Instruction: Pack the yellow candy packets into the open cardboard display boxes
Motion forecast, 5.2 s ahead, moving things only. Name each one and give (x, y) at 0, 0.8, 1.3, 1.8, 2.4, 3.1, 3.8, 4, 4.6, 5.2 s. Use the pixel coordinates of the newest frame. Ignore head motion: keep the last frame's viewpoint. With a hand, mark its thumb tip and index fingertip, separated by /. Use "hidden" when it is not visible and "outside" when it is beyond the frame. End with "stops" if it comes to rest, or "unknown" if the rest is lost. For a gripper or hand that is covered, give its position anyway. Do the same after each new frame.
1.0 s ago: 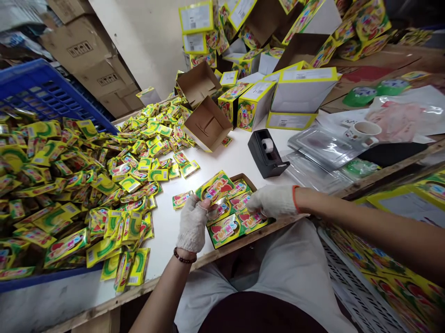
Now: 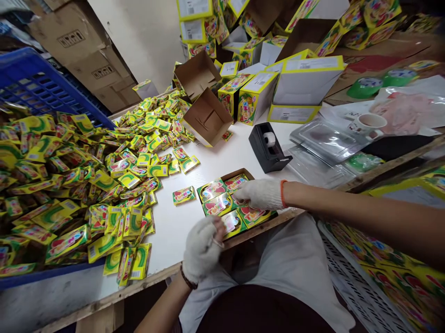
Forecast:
yellow candy packet: (184, 195) (231, 189) (235, 184) (235, 184) hidden hidden hidden hidden hidden hidden
yellow candy packet: hidden hidden (130, 223) (137, 219) (237, 176) (237, 183) hidden hidden hidden hidden
yellow candy packet: hidden hidden hidden hidden (166, 228) (169, 224) (208, 190) (230, 186) (237, 182) hidden
yellow candy packet: hidden hidden hidden hidden hidden hidden hidden hidden (144, 226) (213, 181)
left hand: (220, 228)/(226, 223) (223, 200)/(226, 183) (134, 227)/(127, 225) (136, 225)/(137, 219) (236, 206)/(235, 195) (174, 231)/(164, 215) (200, 207)/(193, 185) (211, 204)/(202, 182) (146, 236)/(142, 238) (204, 196)/(207, 188)
right hand: (253, 208)/(243, 207) (237, 186)/(229, 185) (247, 188)/(239, 188) (244, 187)/(239, 187) (245, 170)/(239, 169) (242, 186)/(240, 187) (225, 185)/(214, 173) (233, 180)/(226, 183) (246, 193)/(238, 190) (238, 151)/(223, 153)

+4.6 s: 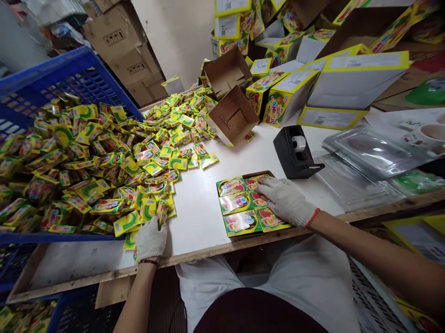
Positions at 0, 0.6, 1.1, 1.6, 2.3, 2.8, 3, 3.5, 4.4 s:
clear plastic lid: hidden hidden hidden hidden hidden hidden hidden (364, 178) (268, 224)
yellow candy packet: (162, 213) (237, 179) (270, 170) (255, 183) (253, 183) (253, 183) hidden hidden hidden
left hand: (163, 222)/(159, 223) (225, 192)/(228, 185) (264, 182)/(266, 185) (236, 181)/(237, 178) (239, 185)/(239, 179) (249, 191)/(244, 176) (262, 199)/(251, 181) (263, 204)/(256, 182) (232, 178)/(228, 171)
right hand: (267, 197)/(258, 193) (267, 151)/(249, 153) (289, 173)/(246, 163) (256, 191)/(249, 175) (259, 177)/(253, 170) (259, 180)/(253, 173) (256, 180)/(253, 175) (336, 175)/(340, 160) (275, 197)/(275, 190)

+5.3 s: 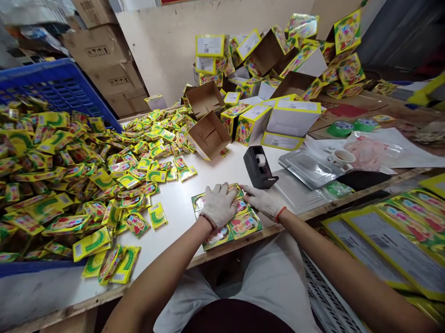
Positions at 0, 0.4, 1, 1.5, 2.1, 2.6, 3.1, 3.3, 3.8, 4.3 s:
display box filled with candy packets: (227, 216) (227, 216) (227, 216) (227, 216) (227, 216) (227, 216) (227, 216) (227, 211) (225, 186) (223, 187)
clear plastic lid: (227, 215) (225, 211) (226, 211) (226, 211) (226, 211) (226, 211) (226, 211) (226, 211) (224, 185) (223, 186)
left hand: (234, 201)/(235, 191) (252, 210)/(246, 191) (254, 211)/(246, 190) (254, 211)/(246, 191) (255, 213)/(246, 190) (244, 201)/(246, 191) (256, 228)/(260, 208) (241, 248)/(250, 220) (237, 209)/(241, 195) (225, 213)/(231, 209)
right hand: (241, 197)/(236, 189) (259, 222)/(251, 218) (268, 172)/(270, 177) (273, 188)/(272, 194) (266, 195)/(270, 196) (258, 201)/(257, 204) unknown

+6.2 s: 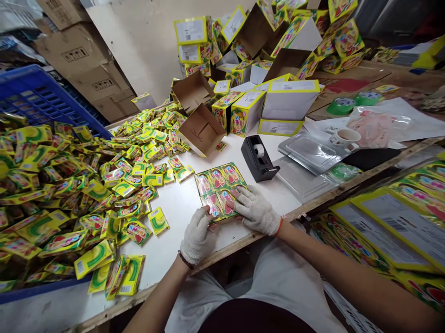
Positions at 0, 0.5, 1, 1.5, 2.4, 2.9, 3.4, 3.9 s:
display box filled with candy packets: (222, 191) (223, 183) (224, 183) (224, 184) (224, 184) (223, 179) stops
clear plastic lid: (222, 190) (223, 182) (224, 182) (224, 182) (223, 182) (223, 177) stops
left hand: (211, 223)/(214, 216) (210, 193)/(203, 194) (214, 204)/(211, 210) (206, 206)/(207, 214) (213, 209)/(217, 209) (217, 208)/(222, 209) (216, 208)/(220, 209) (219, 207)/(222, 201)
right hand: (235, 215)/(226, 203) (235, 204)/(225, 196) (230, 208)/(219, 199) (226, 210)/(213, 199) (283, 166)/(280, 164) (275, 170)/(279, 176) (270, 183)/(275, 187) (225, 205)/(231, 212)

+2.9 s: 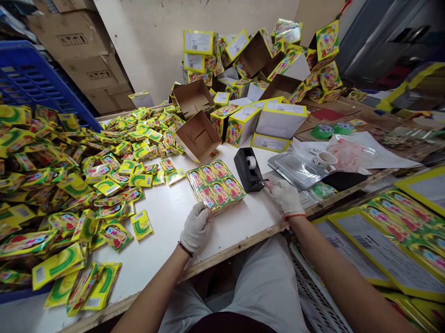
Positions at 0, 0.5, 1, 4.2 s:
left hand: (206, 214)/(211, 216) (205, 215)/(210, 216) (208, 214)/(212, 208) (211, 246)/(216, 233)
right hand: (265, 182)/(268, 188) (259, 194)/(263, 199) (215, 212)/(221, 220) (217, 162)/(214, 156)

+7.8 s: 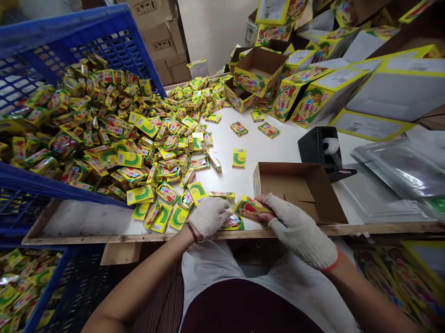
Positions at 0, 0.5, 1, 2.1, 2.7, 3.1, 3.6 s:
stack of yellow candy packets: (252, 210) (228, 216) (245, 216) (235, 203) (221, 209) (223, 217) (274, 189)
left hand: (231, 212)/(229, 215) (224, 204)/(226, 204) (214, 214)/(219, 214) (219, 215)/(213, 208) (212, 188)/(218, 190) (218, 196)/(216, 187) (222, 181)/(230, 180)
right hand: (263, 213)/(250, 202) (240, 222)/(229, 220) unknown

